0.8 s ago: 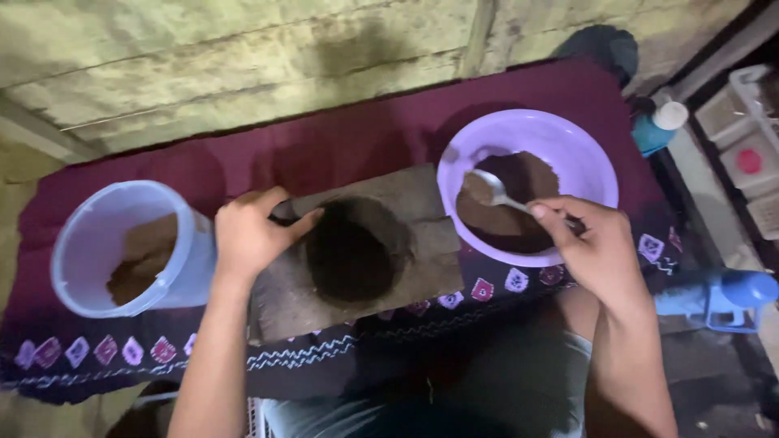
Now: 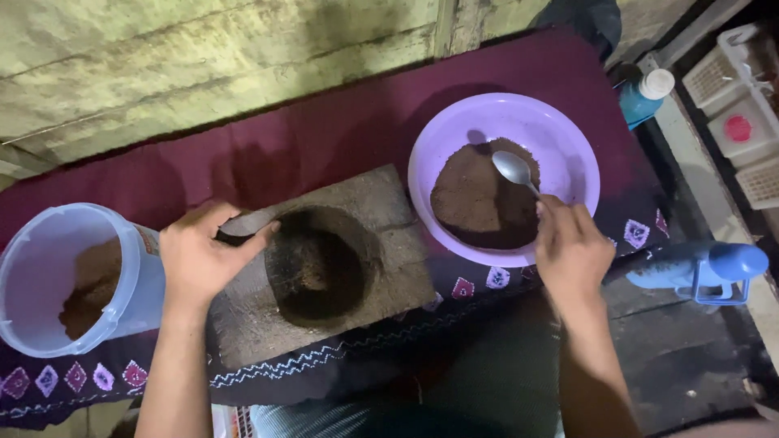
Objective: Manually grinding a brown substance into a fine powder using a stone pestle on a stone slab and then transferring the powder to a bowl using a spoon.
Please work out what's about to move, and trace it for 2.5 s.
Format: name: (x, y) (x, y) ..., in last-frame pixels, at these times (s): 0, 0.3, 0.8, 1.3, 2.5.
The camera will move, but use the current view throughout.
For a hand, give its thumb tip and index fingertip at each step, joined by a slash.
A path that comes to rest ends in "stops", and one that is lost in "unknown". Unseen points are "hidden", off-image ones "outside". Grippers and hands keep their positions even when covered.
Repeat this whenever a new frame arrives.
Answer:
metal spoon: (529, 186) (453, 238) (337, 231) (356, 247) (344, 255)
right hand: (540, 202)/(544, 215) (485, 259)/(471, 253) (375, 261)/(349, 236) (377, 266)/(365, 247) (376, 258)/(367, 255)

